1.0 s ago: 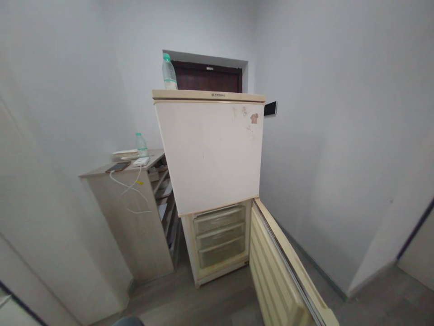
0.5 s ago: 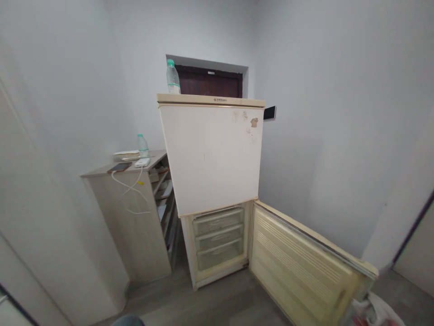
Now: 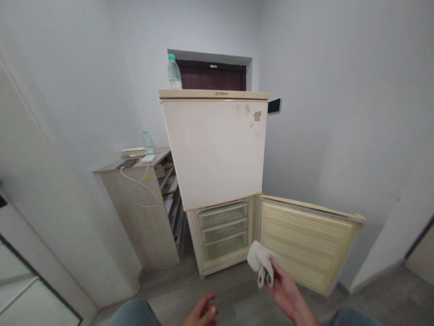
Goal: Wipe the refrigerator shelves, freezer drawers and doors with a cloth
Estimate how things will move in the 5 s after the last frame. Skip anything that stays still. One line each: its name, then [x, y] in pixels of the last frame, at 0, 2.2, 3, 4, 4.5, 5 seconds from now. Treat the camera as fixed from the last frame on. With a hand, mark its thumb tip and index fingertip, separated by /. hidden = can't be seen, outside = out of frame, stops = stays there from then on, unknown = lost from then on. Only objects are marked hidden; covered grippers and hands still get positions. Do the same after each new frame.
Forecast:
white cloth: [261, 262] hidden [248, 211] [226, 222] [227, 225] [234, 244]
translucent freezer drawer: [223, 216] [223, 216] [223, 216] [223, 216] [223, 214] [227, 227]
right hand: [271, 260]/[266, 259] [221, 202]/[220, 198] [246, 209]/[246, 205] [231, 218]/[232, 218] [232, 218]/[232, 220] [239, 236]/[238, 237]

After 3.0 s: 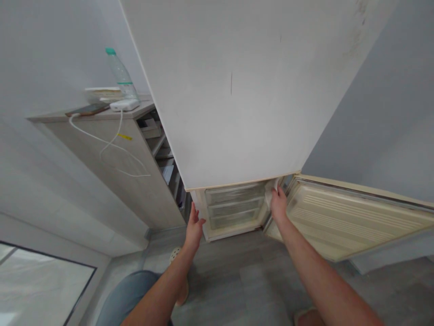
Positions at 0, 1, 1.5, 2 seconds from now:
white cloth: [272, 193] [241, 203] [244, 210] [254, 236]
translucent freezer drawer: [235, 194] [235, 194] [239, 196] [243, 212]
left hand: [204, 220]/[192, 203] [207, 219]/[201, 212] [198, 212]/[202, 215] [207, 217]/[212, 220]
right hand: [270, 190]/[269, 185] [247, 198]/[248, 199] [251, 201]/[250, 204] [261, 227]/[260, 228]

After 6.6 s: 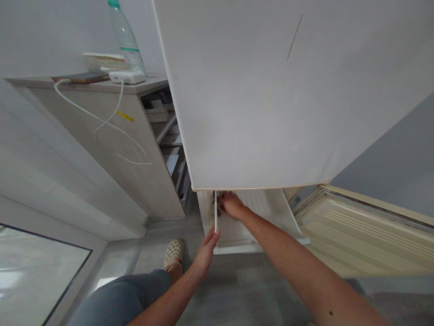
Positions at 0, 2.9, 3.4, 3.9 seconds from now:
white cloth: [221, 205] hidden [299, 228] outside
translucent freezer drawer: [254, 222] [252, 217] [246, 218] [246, 220]
left hand: [219, 229]/[219, 225] [219, 229]/[219, 227] [216, 228]/[217, 225] [224, 267]/[222, 259]

